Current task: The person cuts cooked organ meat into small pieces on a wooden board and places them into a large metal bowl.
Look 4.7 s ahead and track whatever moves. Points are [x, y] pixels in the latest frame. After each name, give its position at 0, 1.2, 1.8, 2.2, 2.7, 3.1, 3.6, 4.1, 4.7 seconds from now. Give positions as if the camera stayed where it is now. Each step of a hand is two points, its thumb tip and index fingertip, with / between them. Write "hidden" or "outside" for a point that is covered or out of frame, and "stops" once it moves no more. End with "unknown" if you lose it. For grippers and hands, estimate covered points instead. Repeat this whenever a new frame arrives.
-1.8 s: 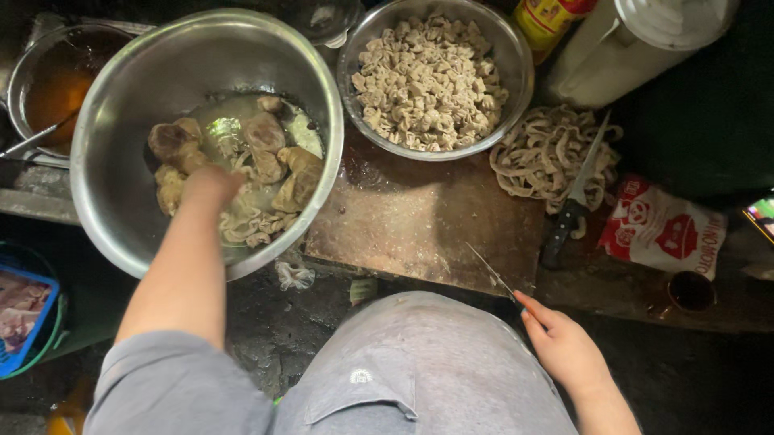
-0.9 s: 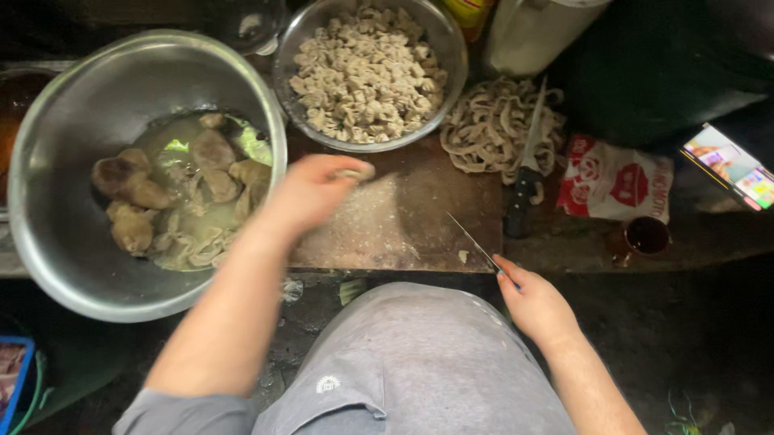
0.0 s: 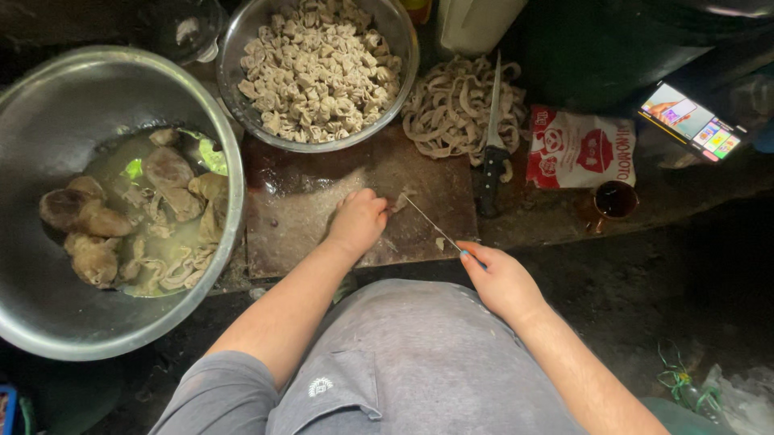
blue-handled knife: [445, 236] [422, 236] [419, 229] [391, 226] [404, 242] [405, 240] [394, 243] [455, 266] [464, 261]
piece of cooked intestine: [394, 204] [386, 210] [372, 217] [368, 220] [369, 222] [365, 225] [371, 215] [391, 201] [334, 126]
left hand: [384, 216]/[384, 212] [381, 219]/[378, 214] [373, 226]/[367, 217] [371, 227]/[363, 214] [363, 236]/[361, 227] [360, 238]/[354, 234] [353, 235]/[349, 235] [390, 214]/[384, 201] [351, 147]/[360, 132]
right hand: [464, 257]/[461, 244] [440, 253]/[438, 244] [439, 250]/[436, 240] [414, 242]/[412, 233] [423, 255]/[421, 245] [424, 254]/[423, 245] [416, 256]/[413, 249] [476, 282]/[470, 274] [487, 283]/[482, 273]

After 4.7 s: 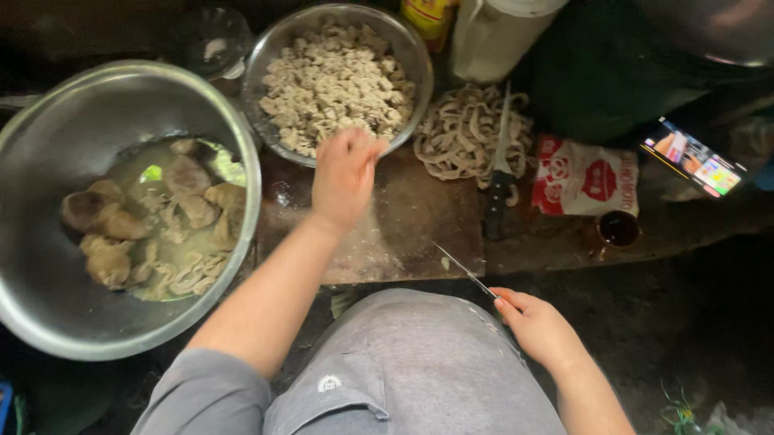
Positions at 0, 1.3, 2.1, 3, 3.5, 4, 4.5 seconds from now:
blue-handled knife: [474, 278] [432, 266] [466, 258] [431, 238] [422, 230] [409, 233] [411, 248]
piece of cooked intestine: hidden [165, 277] [295, 183] [397, 215] [395, 221] [392, 224] [383, 235]
left hand: [372, 161]/[382, 148] [167, 264]/[156, 268] [287, 192]/[288, 187] [386, 224]/[388, 216] [388, 230]/[386, 219] [386, 235]/[386, 228] [382, 249]/[379, 239]
right hand: [496, 301]/[491, 290] [455, 283]/[454, 273] [484, 280]/[482, 267] [452, 270]/[443, 250] [446, 261]/[434, 240] [436, 262]/[425, 243] [440, 275]/[426, 255]

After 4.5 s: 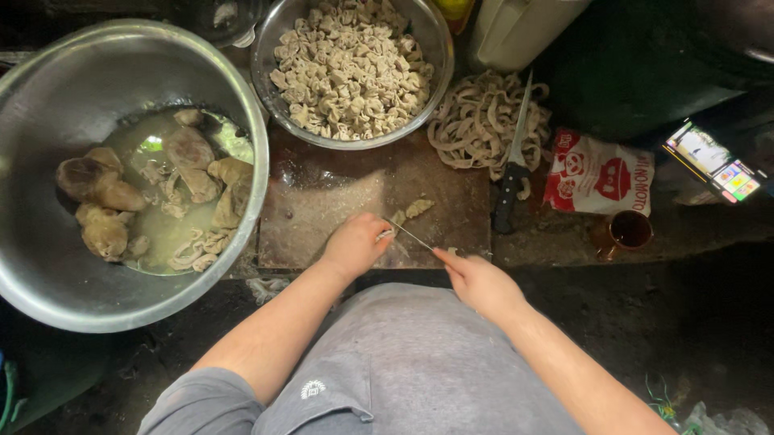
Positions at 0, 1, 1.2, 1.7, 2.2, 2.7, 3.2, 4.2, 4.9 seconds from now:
blue-handled knife: [420, 240] [397, 229] [421, 249] [464, 278] [475, 269] [453, 260] [439, 256] [449, 263] [455, 269]
piece of cooked intestine: [391, 225] [384, 221] [385, 218] [417, 197] [367, 74] hidden hidden hidden hidden
long piece of cooked intestine: hidden hidden hidden hidden hidden [190, 259] [220, 248] [208, 229] [180, 201]
left hand: [389, 239]/[387, 228] [382, 237]/[375, 229] [369, 226]/[361, 220] [421, 217]/[436, 212] [383, 101]/[387, 63] [120, 189]/[108, 177] [221, 258]/[218, 239] [219, 238]/[218, 228] [189, 212]/[181, 192]
right hand: [447, 269]/[434, 248] [427, 258]/[414, 240] [451, 278]/[437, 257] [490, 304]/[475, 284] [504, 301]/[492, 279] [478, 286]/[468, 265] [465, 281]/[454, 258] [472, 289]/[463, 268] [480, 297]/[470, 276]

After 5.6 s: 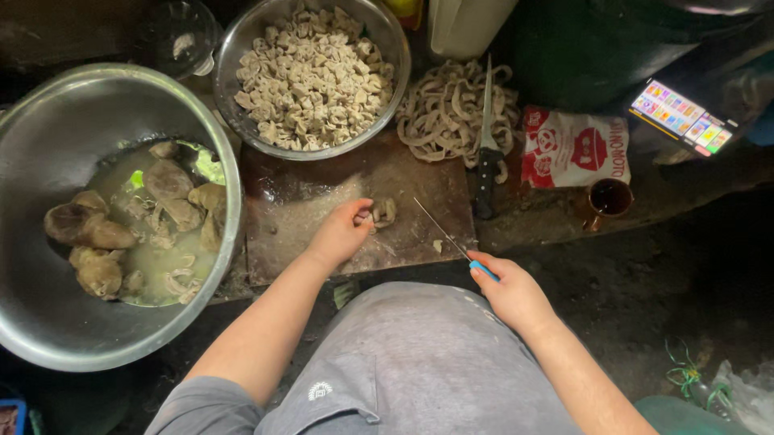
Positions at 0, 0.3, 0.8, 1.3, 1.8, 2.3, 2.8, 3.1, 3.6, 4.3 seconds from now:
blue-handled knife: [453, 242] [440, 238] [448, 237] [425, 235] [428, 236] [404, 229] [424, 237] [414, 241] [397, 220] [400, 232]
long piece of cooked intestine: [381, 214] [381, 213] [376, 228] [379, 235] [377, 235] [375, 235] [377, 230] [374, 232] stops
left hand: [369, 224]/[370, 206] [375, 218]/[377, 198] [379, 209]/[369, 207] [380, 216]/[370, 215] [374, 221]/[369, 217] [373, 216]/[368, 213] [375, 219]/[368, 215] [379, 225]/[369, 218] [377, 223]/[371, 215] [373, 228]/[366, 225]
right hand: [473, 271]/[471, 254] [459, 265]/[456, 253] [465, 262]/[463, 250] [441, 253]/[438, 243] [442, 253]/[442, 244] [417, 242]/[416, 234] [441, 256]/[439, 245] [430, 257]/[429, 247] [416, 238]/[415, 230] [419, 249]/[416, 239]

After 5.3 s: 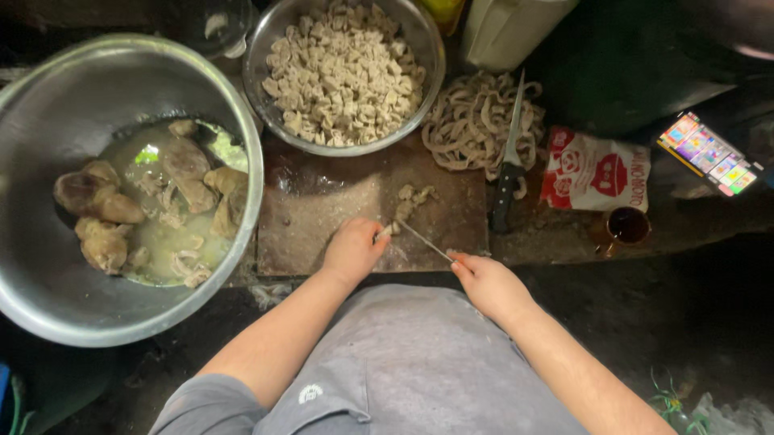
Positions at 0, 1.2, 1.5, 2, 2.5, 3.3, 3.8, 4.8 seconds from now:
blue-handled knife: [435, 249] [483, 276] [476, 268] [278, 395] [359, 320] [408, 273] [433, 279] [451, 270]
long piece of cooked intestine: [392, 226] [419, 194] [375, 136] hidden hidden hidden hidden hidden
short piece of cooked intestine: hidden hidden hidden hidden hidden [155, 184] [141, 187] [293, 196]
left hand: [386, 241]/[379, 237] [417, 207]/[428, 202] [385, 128]/[383, 121] [240, 181]/[229, 162] [94, 252]/[82, 242] [142, 184]/[153, 162] [150, 201]/[128, 186] [297, 211]/[286, 195]
right hand: [453, 267]/[452, 257] [505, 301]/[501, 292] [500, 295]/[495, 285] [431, 411]/[375, 377] unknown

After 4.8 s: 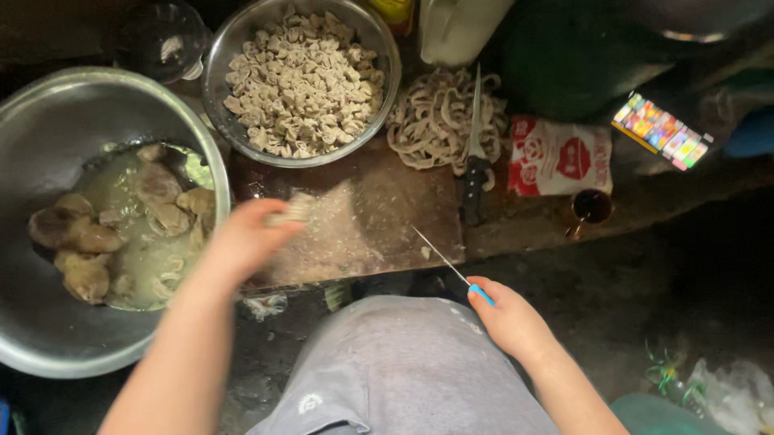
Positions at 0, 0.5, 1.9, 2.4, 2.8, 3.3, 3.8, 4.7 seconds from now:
blue-handled knife: [456, 271] [419, 235] [385, 227] [396, 238] [365, 235] [436, 265] [476, 260] [436, 247]
short piece of cooked intestine: [290, 214] [364, 208] [355, 212] [348, 222] [344, 221] [350, 212] [385, 202] hidden
left hand: [296, 229]/[283, 213] [360, 216]/[358, 206] [355, 225]/[354, 220] [346, 232]/[341, 223] [341, 237]/[339, 231] [355, 216]/[351, 201] [381, 216]/[395, 208] [173, 215]/[145, 188]
right hand: [471, 292]/[469, 281] [438, 257]/[436, 245] [404, 246]/[404, 238] [414, 254]/[414, 246] [385, 249]/[385, 243] [452, 278]/[450, 268] [493, 277]/[491, 266] [456, 263]/[455, 252]

